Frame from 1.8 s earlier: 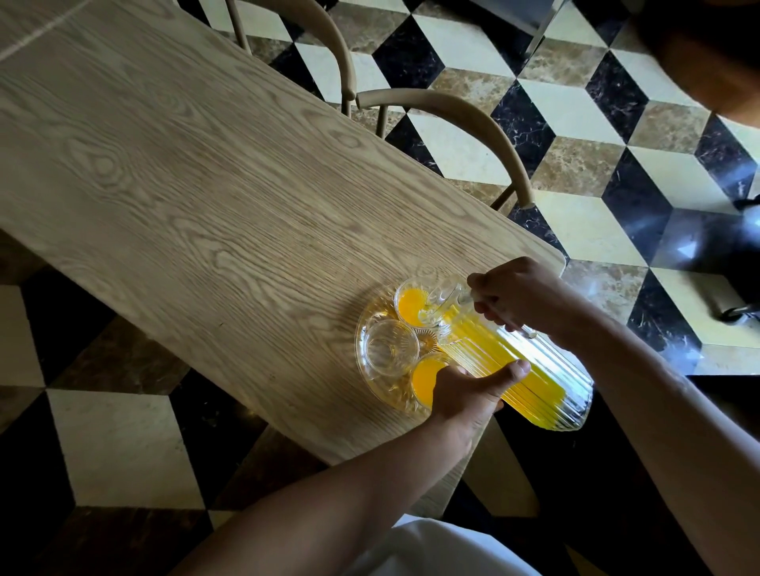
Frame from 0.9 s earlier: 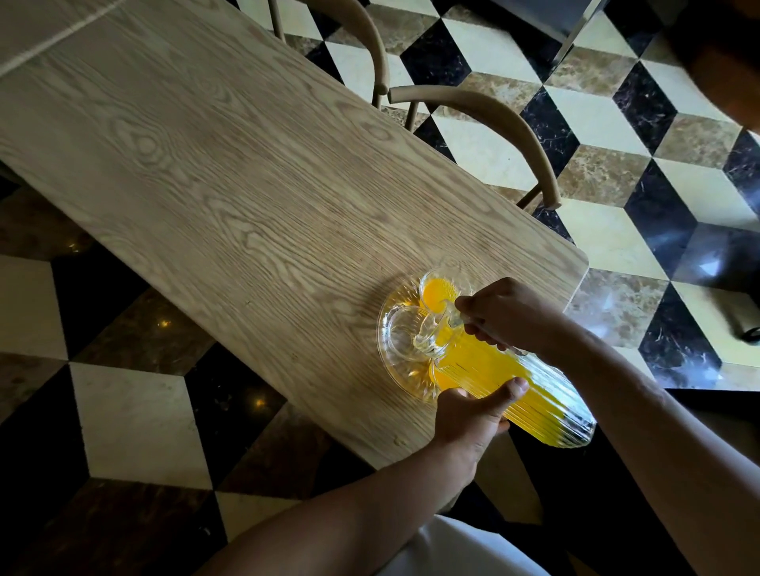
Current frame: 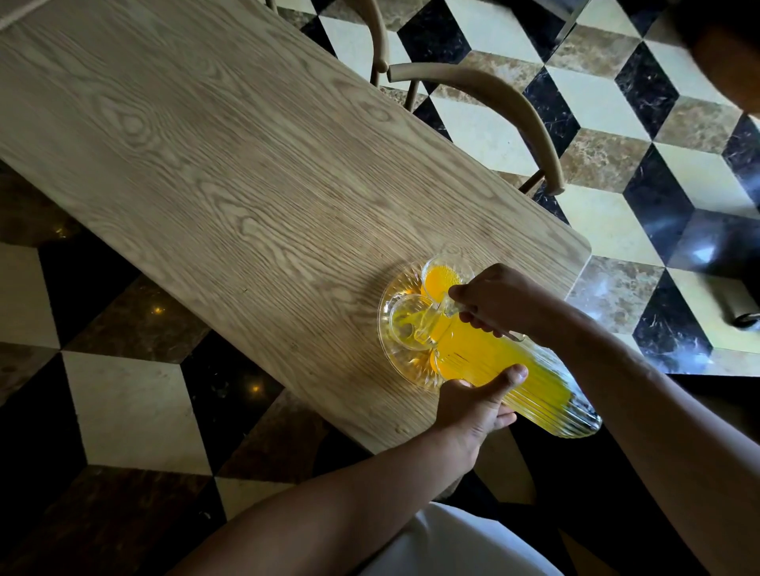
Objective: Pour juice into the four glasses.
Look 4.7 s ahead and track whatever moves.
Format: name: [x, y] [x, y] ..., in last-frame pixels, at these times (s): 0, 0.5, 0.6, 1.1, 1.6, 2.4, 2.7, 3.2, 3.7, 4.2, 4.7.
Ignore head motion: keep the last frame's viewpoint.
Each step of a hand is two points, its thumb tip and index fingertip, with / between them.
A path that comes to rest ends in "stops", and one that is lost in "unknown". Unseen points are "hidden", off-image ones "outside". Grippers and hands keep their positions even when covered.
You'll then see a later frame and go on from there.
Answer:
ribbed clear glass pitcher: [506, 372] [509, 377] [508, 377] [511, 378] [509, 374] [509, 370] [506, 366] [501, 364] [496, 370] [519, 427] [438, 537]
left hand: [537, 371]/[501, 389] [545, 382]/[508, 395] [546, 381]/[514, 395] [539, 378]/[521, 394] [534, 370]/[518, 386] [530, 364]/[519, 383] [530, 360]/[515, 380] [522, 361]/[511, 381] [523, 376]/[498, 390] [539, 455]/[466, 431] outside/[413, 497]
right hand: [447, 290]/[464, 321] [446, 294]/[463, 325] [444, 294]/[462, 324] [440, 290]/[456, 320] [436, 286]/[454, 315] [431, 286]/[450, 314] [425, 286]/[444, 315] [423, 283]/[440, 313] [447, 278]/[455, 308] [533, 355]/[528, 390] [484, 555]/outside

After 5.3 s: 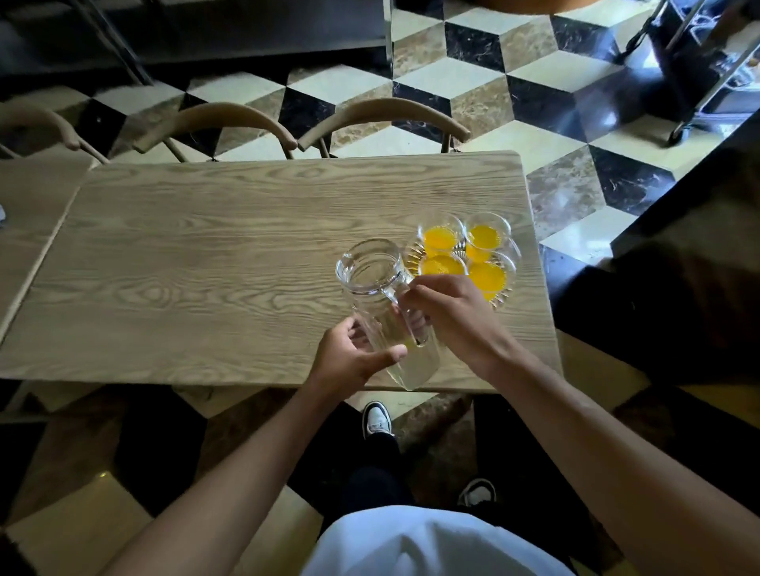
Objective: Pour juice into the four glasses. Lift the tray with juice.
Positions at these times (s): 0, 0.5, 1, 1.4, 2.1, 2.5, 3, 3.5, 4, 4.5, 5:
ribbed clear glass pitcher: [389, 316] [324, 227] stops
left hand: [403, 360]/[384, 328] [323, 273]/[322, 237] [320, 267]/[327, 229] [318, 251]/[331, 225] [312, 267]/[296, 220] [351, 308]/[331, 273] [410, 312]/[402, 288] [386, 285]/[388, 275] [397, 269]/[396, 270] [404, 259]/[407, 259] [409, 264]/[408, 265]
right hand: [400, 299]/[409, 324] [319, 241]/[317, 246] [317, 247]/[316, 240] [319, 238]/[319, 232] [374, 248]/[385, 239] [464, 295]/[471, 264] [533, 302]/[539, 278] [522, 280]/[529, 272] [519, 267]/[526, 264] [513, 260]/[516, 268] [509, 264]/[512, 269]

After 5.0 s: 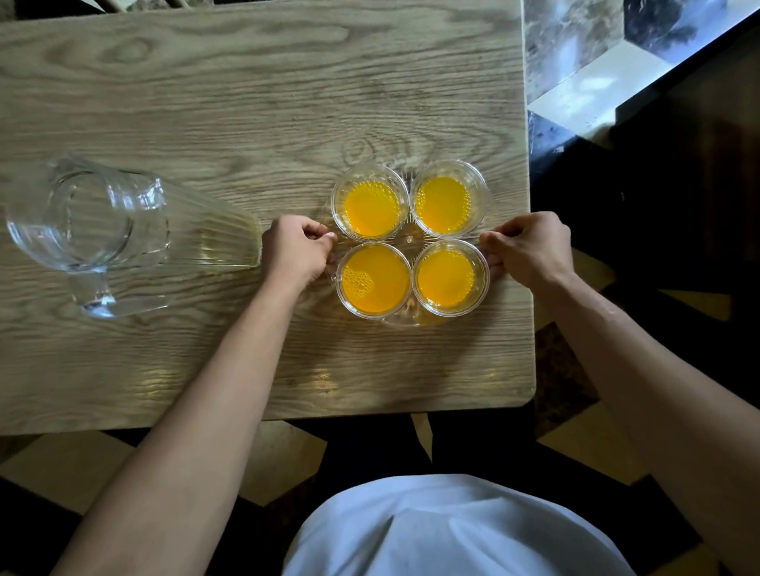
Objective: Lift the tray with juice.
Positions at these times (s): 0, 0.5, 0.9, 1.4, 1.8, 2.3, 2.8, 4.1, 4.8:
round glass tray with four juice glasses: [410, 243] [411, 243] [412, 246] [412, 259] [411, 290] [404, 335] [374, 425] outside outside
left hand: [333, 236]/[330, 237] [329, 242]/[332, 244] [327, 245]/[332, 246] [326, 258]/[330, 261] [323, 286]/[326, 294] [311, 341]/[316, 348] [282, 460]/[292, 461] outside outside
right hand: [482, 236]/[487, 244] [484, 233]/[488, 244] [484, 234]/[488, 244] [488, 248]/[493, 257] [489, 280]/[495, 290] [487, 323]/[493, 333] [443, 381]/[456, 389] outside outside

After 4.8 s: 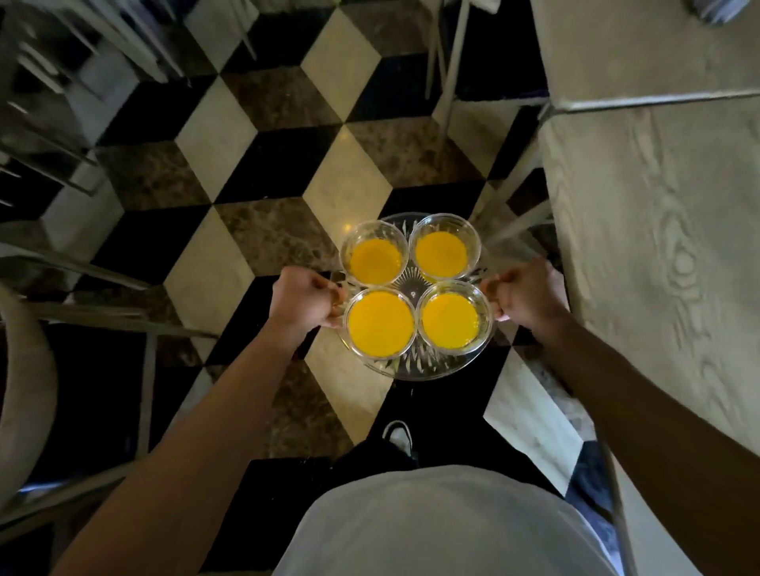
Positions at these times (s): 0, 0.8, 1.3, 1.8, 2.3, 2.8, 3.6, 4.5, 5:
round glass tray with four juice glasses: [413, 295] [382, 116] [337, 23] outside outside outside outside outside outside
left hand: [330, 299]/[337, 302] [306, 124]/[314, 127] [270, 27]/[272, 28] outside outside outside outside outside outside
right hand: [488, 285]/[488, 292] [445, 101]/[448, 104] [394, 7]/[395, 16] outside outside outside outside outside outside

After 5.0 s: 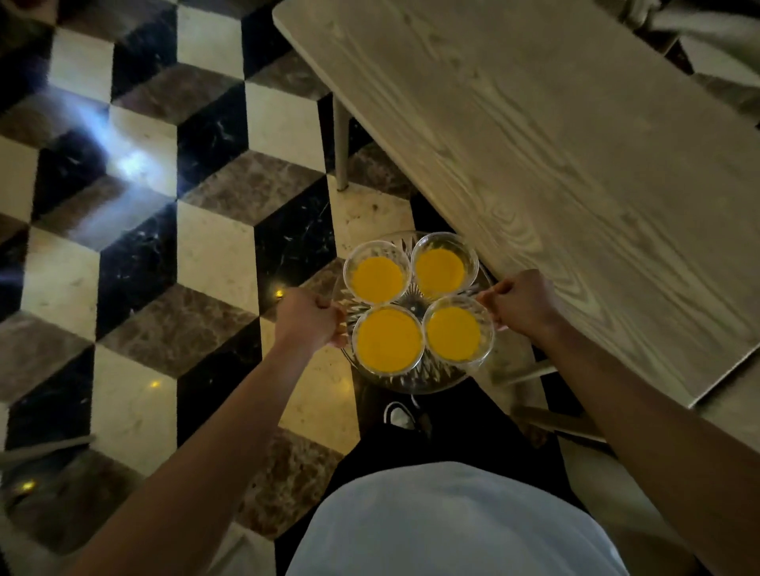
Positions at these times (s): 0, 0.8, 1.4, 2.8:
round glass tray with four juice glasses: [416, 310] [476, 154] [523, 96] [519, 99]
left hand: [337, 311]/[336, 315] [412, 138]/[413, 139] [466, 65]/[474, 64] [484, 61]/[490, 60]
right hand: [483, 298]/[481, 304] [536, 162]/[540, 167] [564, 127]/[564, 124] [553, 132]/[548, 133]

